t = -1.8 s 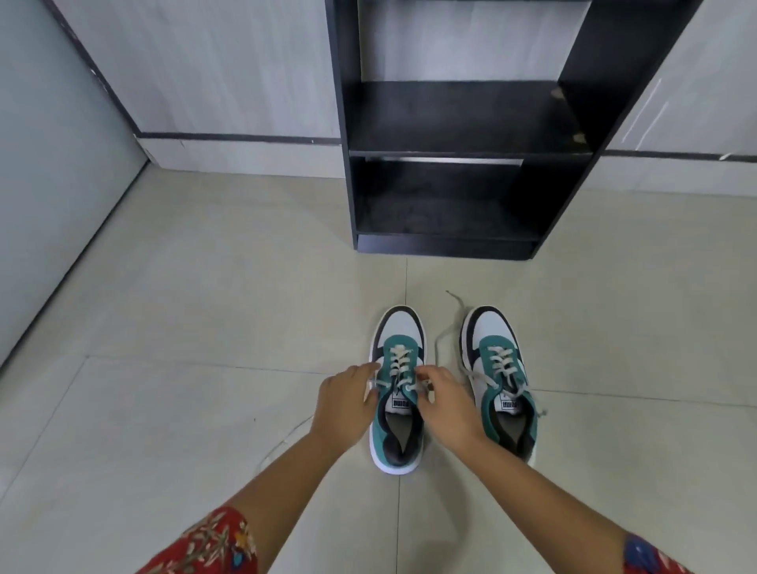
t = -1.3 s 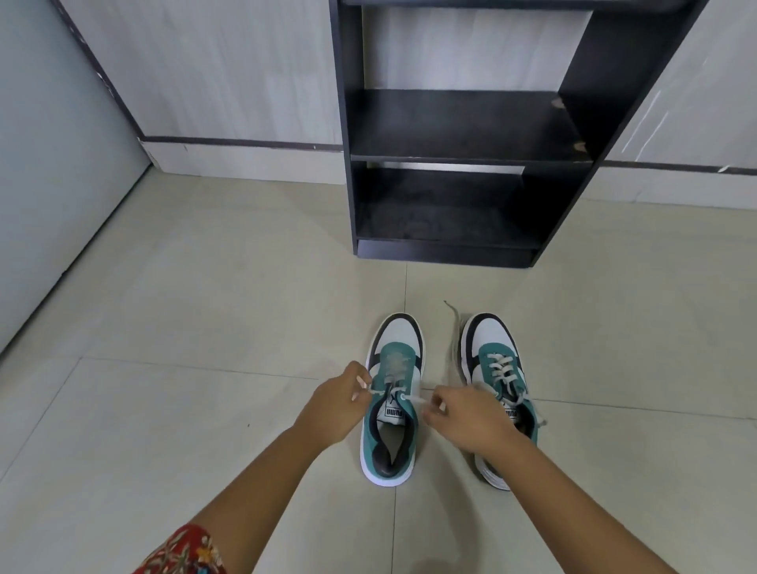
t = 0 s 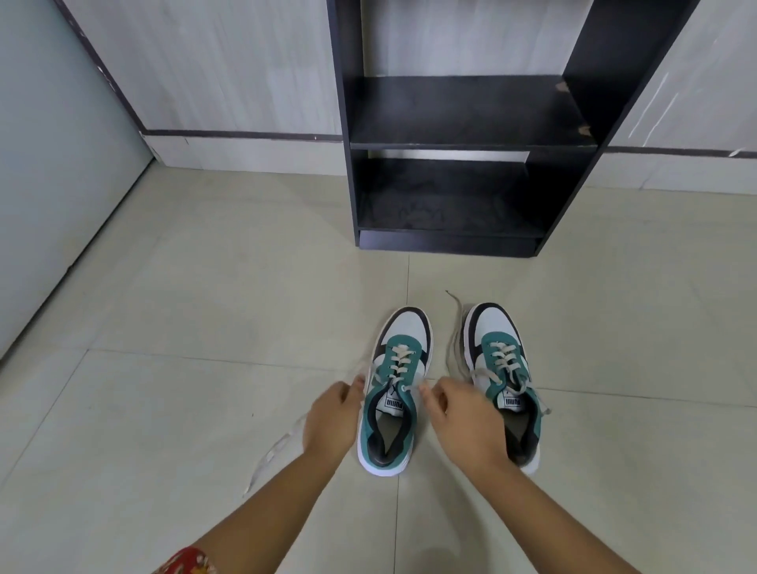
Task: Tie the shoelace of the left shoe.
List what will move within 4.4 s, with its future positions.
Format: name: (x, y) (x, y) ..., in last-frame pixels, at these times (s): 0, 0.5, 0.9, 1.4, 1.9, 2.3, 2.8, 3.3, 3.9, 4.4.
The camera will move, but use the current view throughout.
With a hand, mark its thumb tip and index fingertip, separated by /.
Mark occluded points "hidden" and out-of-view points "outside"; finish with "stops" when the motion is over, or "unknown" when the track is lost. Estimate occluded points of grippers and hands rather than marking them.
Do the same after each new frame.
left hand: (362, 375)/(359, 398) (382, 341)/(404, 348) (374, 335)/(369, 364) (377, 349)/(378, 378) (357, 331)/(353, 346) (336, 385)/(335, 373) (379, 373)/(378, 369) (374, 369)/(376, 372) (374, 374)/(376, 376) (369, 378)/(370, 382)
right hand: (423, 385)/(433, 404) (398, 370)/(383, 368) (395, 369)/(403, 374) (392, 378)/(392, 376) (428, 352)/(430, 374) (497, 410)/(494, 386) (400, 396)/(413, 367) (415, 376)/(419, 384) (412, 386)/(415, 388) (431, 390)/(429, 391)

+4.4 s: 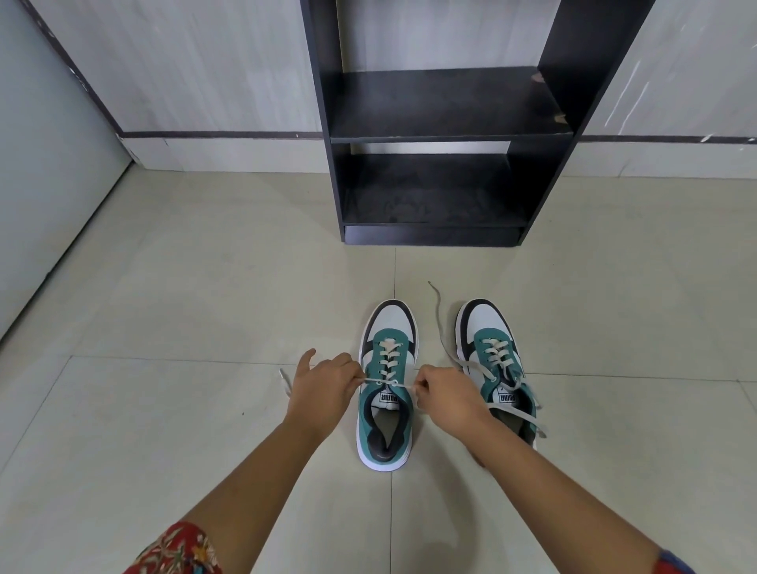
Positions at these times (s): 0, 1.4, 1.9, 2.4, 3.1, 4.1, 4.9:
left hand: (359, 371)/(360, 375) (381, 348)/(390, 341) (382, 349)/(372, 354) (379, 357)/(370, 354) (387, 362)/(370, 359) (333, 365)/(329, 367) (383, 418)/(362, 381)
right hand: (420, 380)/(418, 382) (394, 356)/(391, 349) (405, 343)/(398, 350) (402, 339)/(397, 345) (388, 368)/(397, 380) (439, 380)/(449, 385) (398, 421)/(405, 383)

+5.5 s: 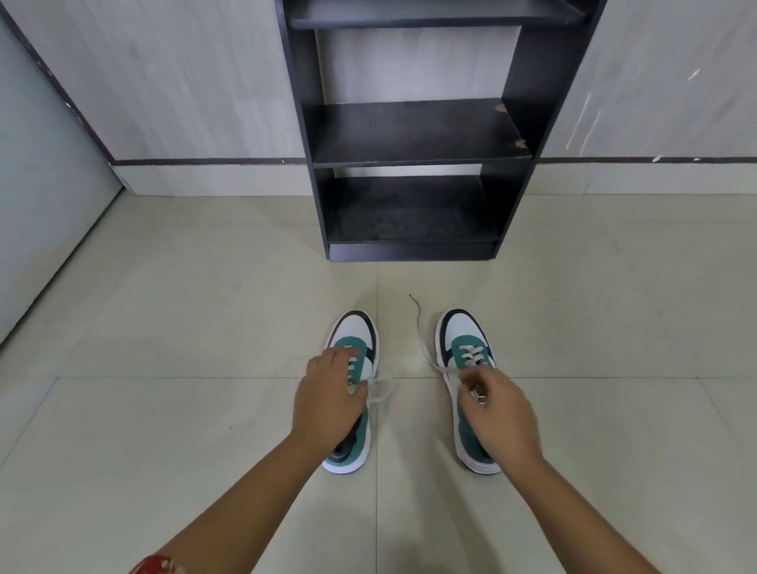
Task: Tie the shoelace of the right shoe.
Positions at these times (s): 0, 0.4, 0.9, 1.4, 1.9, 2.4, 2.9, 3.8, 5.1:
left hand: (363, 379)/(357, 350) (433, 394)/(444, 376) (436, 376)/(434, 377) (437, 383)/(444, 371) (427, 372)/(424, 380) (410, 373)/(406, 382) (445, 377)/(441, 403) (455, 377)/(448, 390) (485, 336)/(499, 348)
right hand: (461, 386)/(459, 377) (473, 425)/(484, 397) (500, 396)/(506, 403) (529, 403)/(523, 398) (519, 392)/(513, 398) (522, 406)/(518, 413) (501, 389)/(492, 407) (482, 388)/(478, 390) (502, 353)/(489, 361)

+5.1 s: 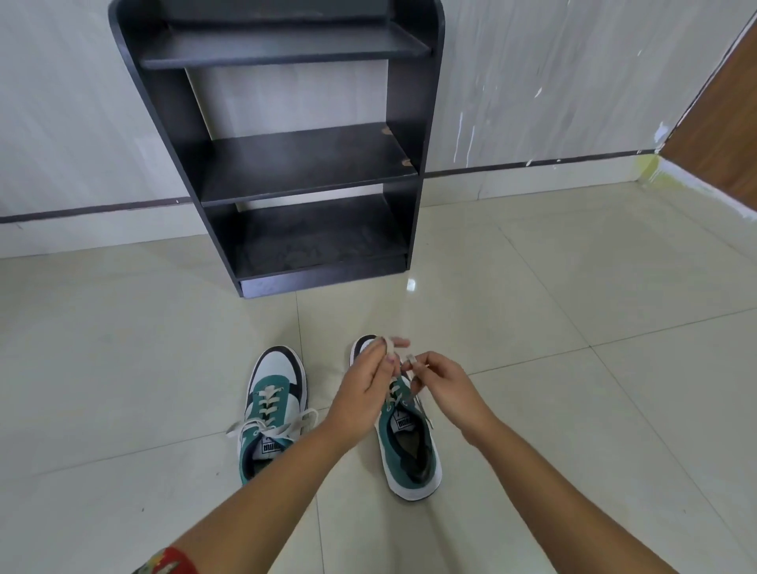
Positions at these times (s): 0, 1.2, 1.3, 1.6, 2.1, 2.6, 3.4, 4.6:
left hand: (392, 350)/(408, 359) (368, 328)/(364, 363) (367, 346)/(353, 377) (341, 443)/(342, 422) (356, 400)/(352, 405) (373, 404)/(376, 388) (359, 399)/(356, 405) (390, 383)/(392, 389)
right hand: (414, 362)/(404, 373) (446, 312)/(442, 320) (463, 321)/(475, 332) (471, 412)/(482, 412) (431, 402)/(431, 411) (410, 413)/(407, 408) (424, 421)/(421, 430) (393, 396)/(391, 387)

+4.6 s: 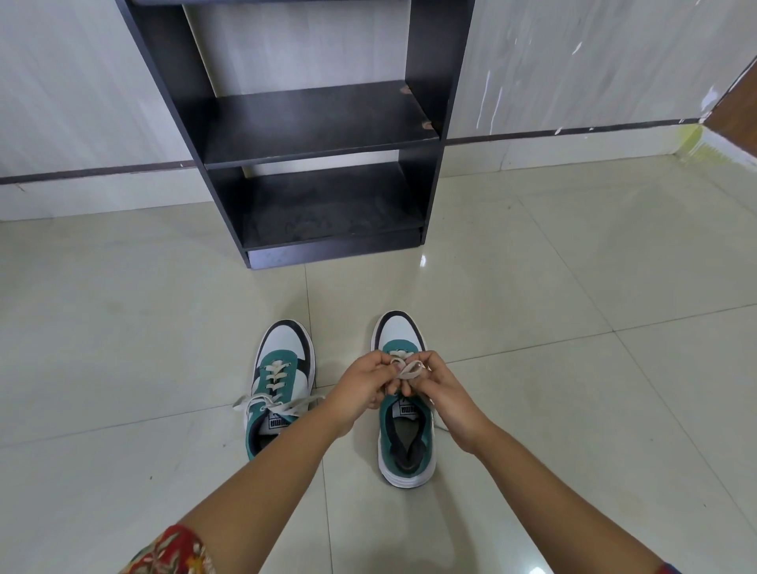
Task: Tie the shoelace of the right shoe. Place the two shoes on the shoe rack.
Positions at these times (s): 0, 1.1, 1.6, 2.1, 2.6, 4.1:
teal, white and black sneaker: (279, 404) (279, 404) (279, 404) (279, 404) (279, 404) (285, 384)
teal, white and black sneaker: (403, 399) (405, 399) (402, 399) (403, 399) (403, 398) (365, 374)
left hand: (402, 364)/(404, 371) (387, 376)/(400, 370) (403, 374)/(394, 375) (358, 374)/(365, 376) (342, 377)/(349, 377) (300, 454)/(273, 457)
right hand: (405, 377)/(403, 368) (410, 357)/(403, 375) (405, 379)/(410, 397) (452, 392)/(462, 406) (454, 400)/(464, 405) (383, 437)/(402, 433)

